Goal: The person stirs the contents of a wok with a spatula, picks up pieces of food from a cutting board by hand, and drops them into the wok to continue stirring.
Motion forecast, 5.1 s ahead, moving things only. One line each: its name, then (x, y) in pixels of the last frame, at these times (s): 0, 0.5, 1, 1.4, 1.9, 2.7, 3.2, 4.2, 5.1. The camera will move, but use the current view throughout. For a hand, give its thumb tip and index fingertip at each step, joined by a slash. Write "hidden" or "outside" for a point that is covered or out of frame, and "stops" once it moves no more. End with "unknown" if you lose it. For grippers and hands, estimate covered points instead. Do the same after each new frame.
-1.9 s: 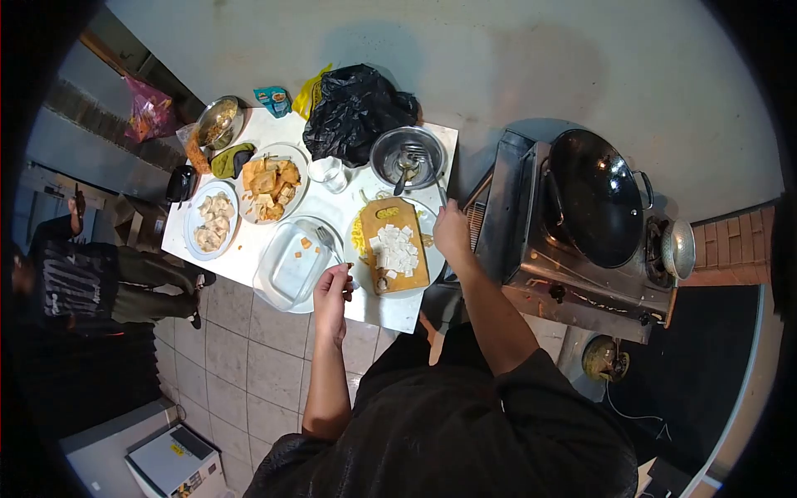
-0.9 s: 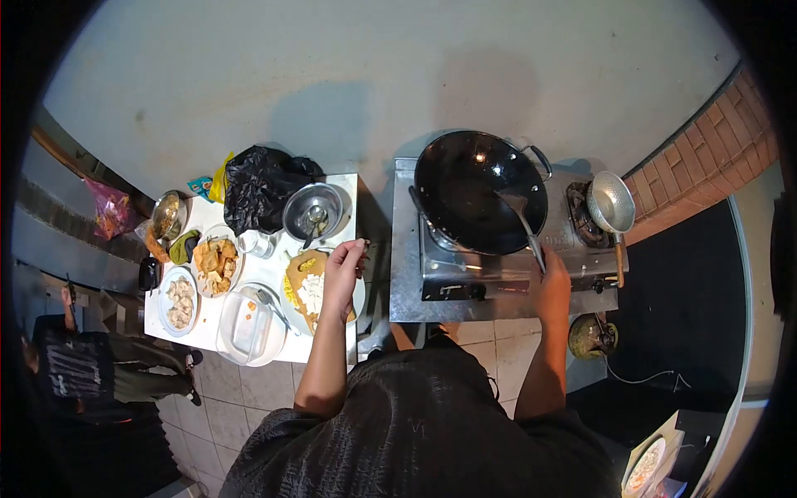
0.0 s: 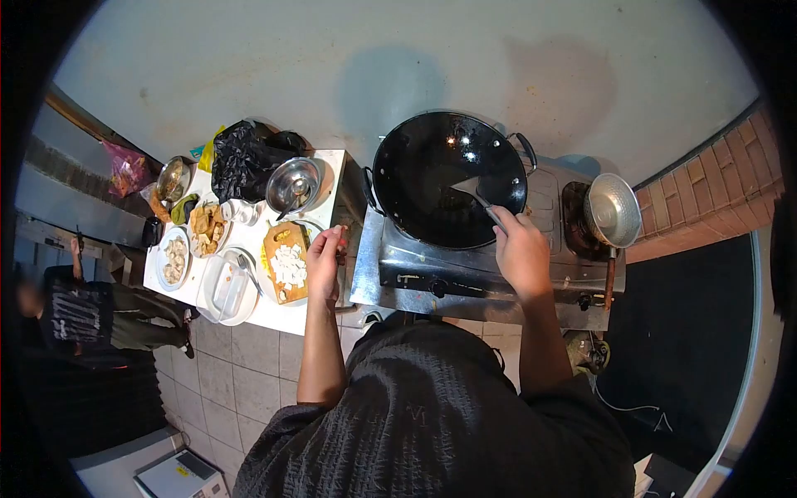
slotted metal spatula: (482, 203) (477, 212) (477, 225) (478, 230) (479, 229) (462, 182) (456, 199) (456, 224) (470, 206)
left hand: (337, 229)/(344, 230) (344, 199)/(352, 201) (356, 176)/(360, 182) (356, 174)/(360, 178) (355, 180)/(359, 183) (349, 190)/(355, 192) (346, 194)/(353, 196) (353, 197)/(359, 199) (348, 200)/(353, 203)
right hand: (501, 228)/(497, 209) (495, 236)/(493, 218) (500, 253)/(495, 233) (496, 258)/(494, 238) (496, 257)/(497, 237) (471, 206)/(476, 189) (465, 224)/(466, 206) (465, 248)/(468, 231) (480, 232)/(483, 214)

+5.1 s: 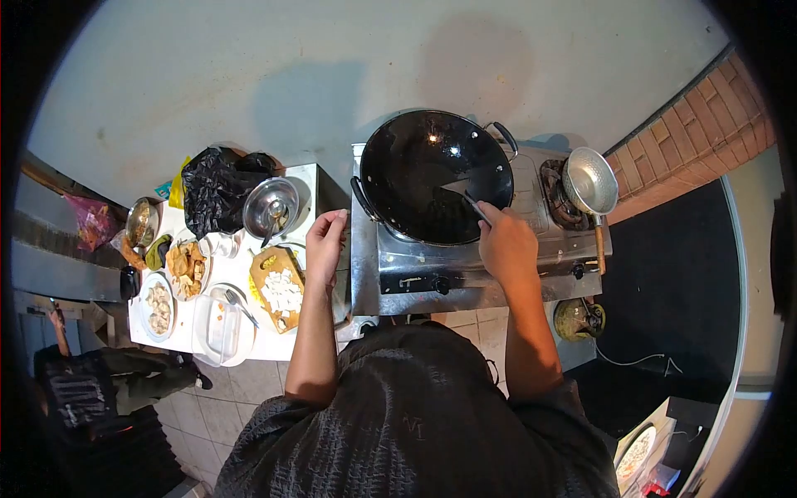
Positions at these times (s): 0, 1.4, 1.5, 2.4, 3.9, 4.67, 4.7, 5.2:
slotted metal spatula: (471, 200) (485, 190) (486, 191) (453, 214) (446, 203) (436, 208) (435, 206) (426, 172)
right hand: (485, 224)/(485, 206) (503, 205)/(503, 194) (505, 206)/(505, 195) (495, 223)/(492, 222) (483, 215)/(481, 215) (489, 209)/(485, 215) (488, 209)/(485, 215) (477, 206)/(461, 219)

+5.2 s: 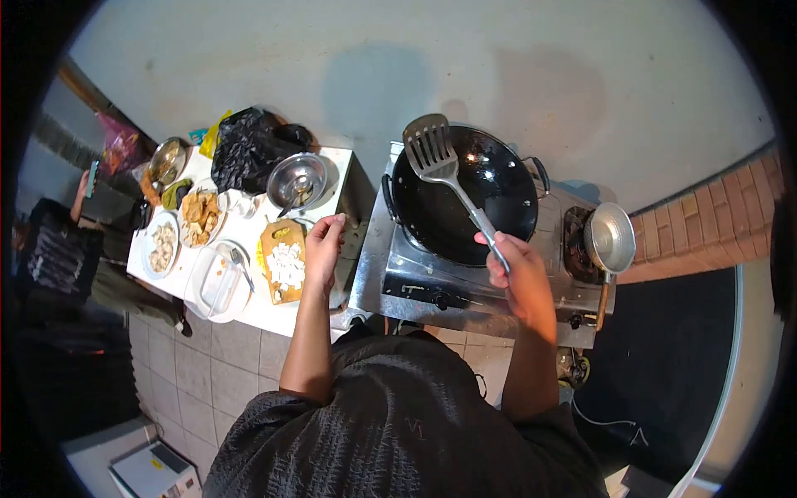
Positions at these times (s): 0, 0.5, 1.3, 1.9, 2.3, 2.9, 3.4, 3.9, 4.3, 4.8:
slotted metal spatula: (458, 189) (307, 206) (305, 181) (524, 218) (537, 202) (524, 193) (523, 200) (520, 199) (514, 193) (503, 212)
left hand: (342, 218)/(346, 220) (267, 250)/(273, 252) (248, 242)/(254, 245) (327, 214)/(330, 220) (357, 207)/(362, 216) (368, 191)/(371, 201) (382, 192)/(381, 204) (371, 195)/(371, 205) (362, 199)/(362, 208) (370, 206)/(369, 214)
right hand: (497, 235)/(479, 243) (328, 247)/(313, 254) (304, 241)/(312, 233) (511, 272)/(522, 268) (542, 251)/(546, 246) (540, 238)/(543, 240) (539, 239)/(543, 240) (531, 224)/(538, 213) (527, 228)/(532, 215) (518, 245)/(524, 231)

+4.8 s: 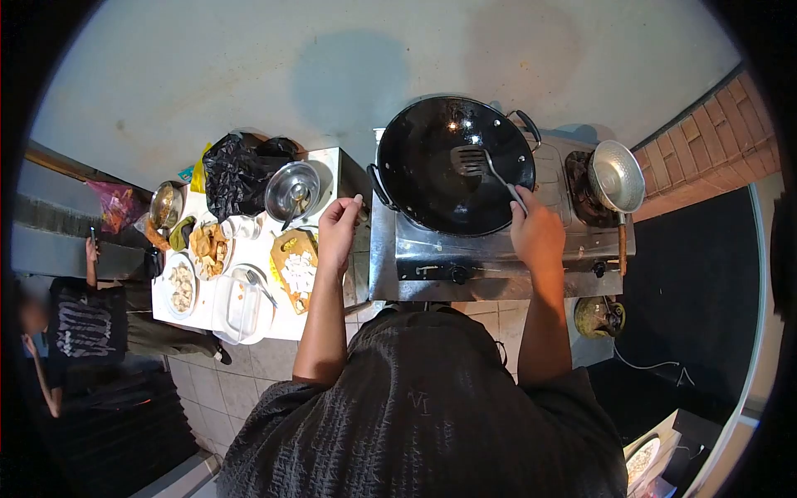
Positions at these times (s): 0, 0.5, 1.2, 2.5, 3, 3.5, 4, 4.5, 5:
slotted metal spatula: (496, 174) (491, 173) (498, 150) (505, 177) (488, 203) stops
left hand: (360, 200)/(362, 208) (356, 203)/(358, 211) (350, 215)/(352, 224) (363, 197)/(368, 202) (371, 206)/(372, 194) (354, 244)/(357, 242) (269, 277)/(275, 277) (254, 282)/(261, 282) (252, 281)/(257, 282)
right hand: (518, 205)/(522, 189) (518, 206)/(519, 190) (519, 190)/(521, 172) (527, 209)/(530, 192) (505, 245)/(521, 229) (477, 252)/(484, 244) (332, 273)/(333, 262) (291, 272)/(293, 256) (293, 263)/(293, 257)

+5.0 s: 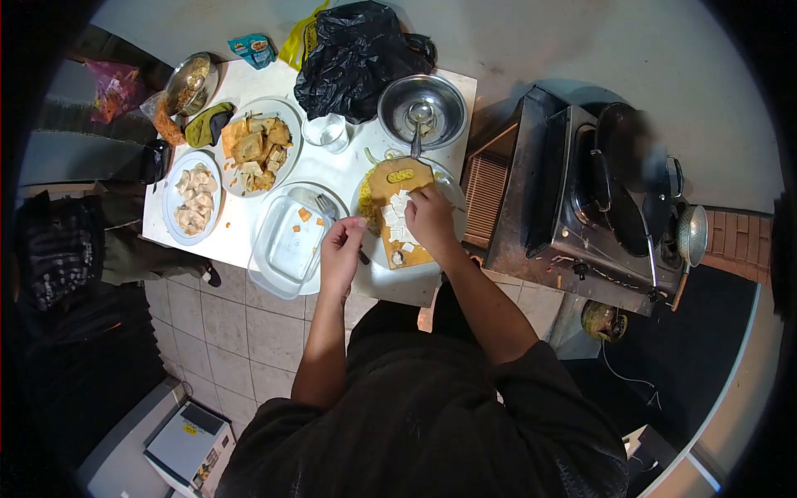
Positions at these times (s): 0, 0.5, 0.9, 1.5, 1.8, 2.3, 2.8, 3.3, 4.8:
handful of white tofu pieces: (407, 205) (417, 212) (459, 219) (618, 214) (661, 213) (662, 214) (652, 205) (661, 215) (669, 225)
left hand: (363, 223)/(365, 224) (382, 222)/(383, 223) (450, 223)/(447, 216) (606, 216)/(603, 208) (652, 212)/(650, 206) (644, 196)/(640, 191) (643, 177)/(635, 168) (622, 167)/(614, 161) (606, 185)/(598, 180)
right hand: (411, 205)/(411, 197) (416, 212)/(416, 208) (468, 226)/(462, 216) (628, 220)/(617, 210) (666, 219)/(659, 209) (659, 214)/(655, 209) (657, 206)/(654, 201) (664, 218)/(663, 212) (670, 224)/(667, 220)

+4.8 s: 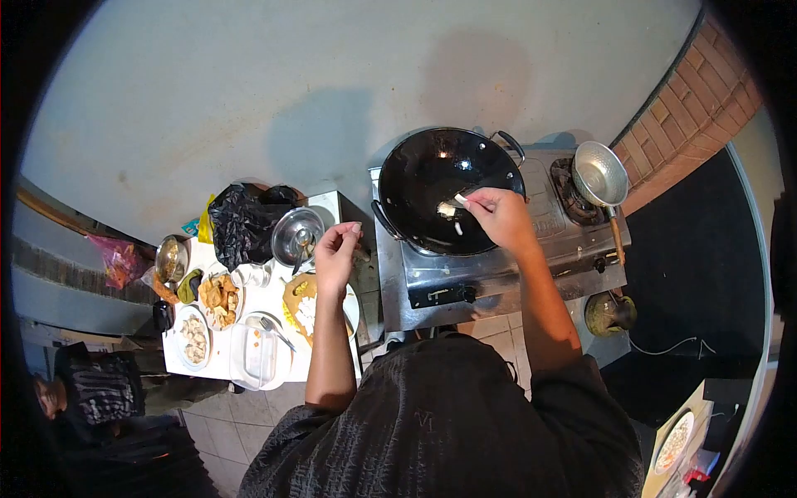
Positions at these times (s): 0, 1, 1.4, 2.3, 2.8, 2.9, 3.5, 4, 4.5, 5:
slotted metal spatula: (473, 209) (473, 209) (493, 192) (482, 191) (480, 175) (488, 168) (490, 178) (501, 177) (498, 176) (490, 177)
right hand: (469, 202)/(470, 200) (516, 239)/(534, 228) (506, 224)/(518, 214) (510, 219)/(511, 216) (509, 209)/(508, 205) (514, 205)/(514, 201) (520, 207)/(518, 207) (520, 199)/(521, 200) (516, 194)/(517, 195) (512, 196)/(511, 197)

